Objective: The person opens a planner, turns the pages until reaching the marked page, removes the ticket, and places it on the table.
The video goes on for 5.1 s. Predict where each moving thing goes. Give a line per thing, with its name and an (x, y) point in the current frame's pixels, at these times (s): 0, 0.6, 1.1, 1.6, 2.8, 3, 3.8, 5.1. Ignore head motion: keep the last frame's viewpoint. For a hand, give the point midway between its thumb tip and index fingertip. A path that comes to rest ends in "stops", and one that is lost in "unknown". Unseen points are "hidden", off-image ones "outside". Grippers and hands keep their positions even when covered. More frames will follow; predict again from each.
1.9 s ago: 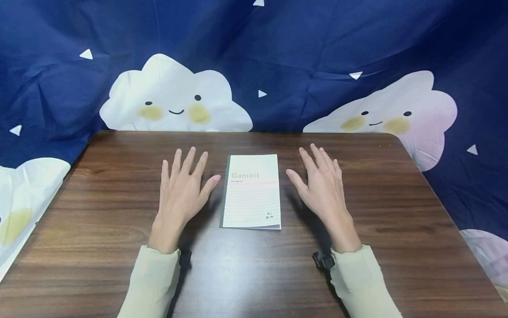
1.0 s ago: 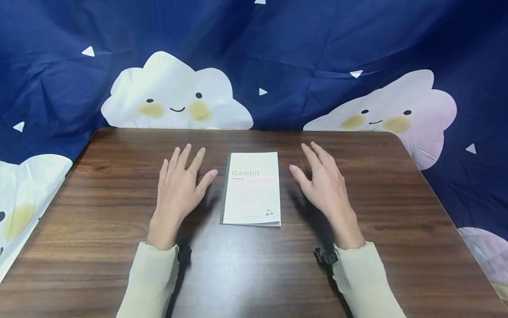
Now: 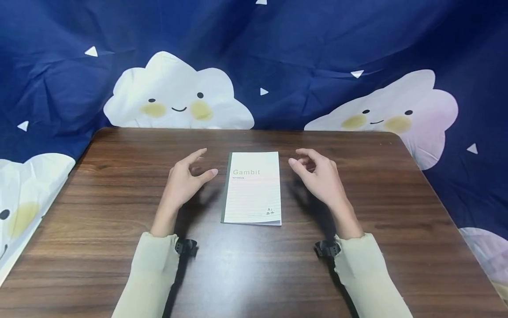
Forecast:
left hand: (217, 159) (226, 170) (229, 174) (234, 176) (236, 179) (236, 179) (235, 177) (229, 162)
right hand: (298, 155) (291, 165) (287, 171) (286, 174) (281, 169) (279, 168) (274, 162) (241, 166)

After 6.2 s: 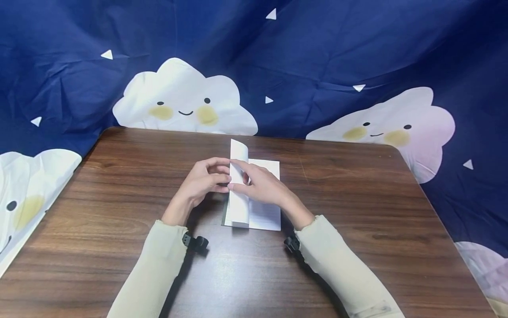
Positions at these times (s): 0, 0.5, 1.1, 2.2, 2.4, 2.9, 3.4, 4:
white Gambit notebook: (249, 198) (250, 192) (245, 189) (237, 188) (237, 188) (235, 188) (232, 188) (230, 188)
left hand: (238, 171) (234, 168) (219, 167) (203, 169) (203, 170) (201, 170) (198, 167) (194, 166)
right hand: (235, 173) (259, 168) (278, 164) (280, 166) (280, 165) (279, 164) (283, 161) (280, 160)

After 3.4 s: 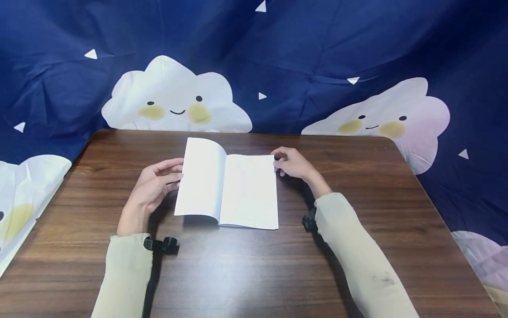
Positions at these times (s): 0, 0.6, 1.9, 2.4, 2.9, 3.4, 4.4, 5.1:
right hand: (278, 159) (275, 157) (264, 150) (256, 144) (246, 142) (230, 141) (212, 147) (202, 143)

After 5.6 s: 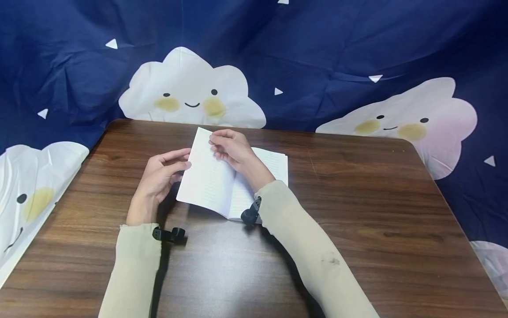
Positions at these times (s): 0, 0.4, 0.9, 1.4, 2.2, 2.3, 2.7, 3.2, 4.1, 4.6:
right hand: (216, 137) (225, 137) (244, 136) (259, 135) (280, 141) (281, 142) (282, 149) (282, 157) stops

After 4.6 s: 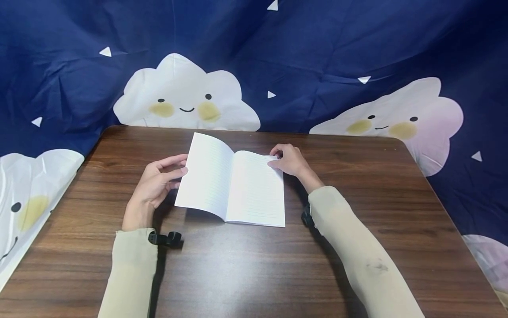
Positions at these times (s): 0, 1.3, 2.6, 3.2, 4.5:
right hand: (276, 159) (267, 146) (233, 149) (224, 149) (237, 144)

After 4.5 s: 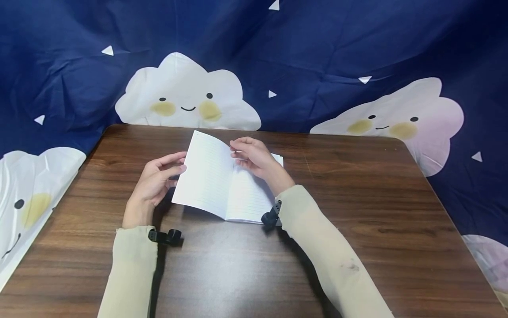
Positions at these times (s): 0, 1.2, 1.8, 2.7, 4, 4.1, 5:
right hand: (238, 144) (272, 151) (278, 157) (280, 152) (268, 146) (266, 145) (247, 139)

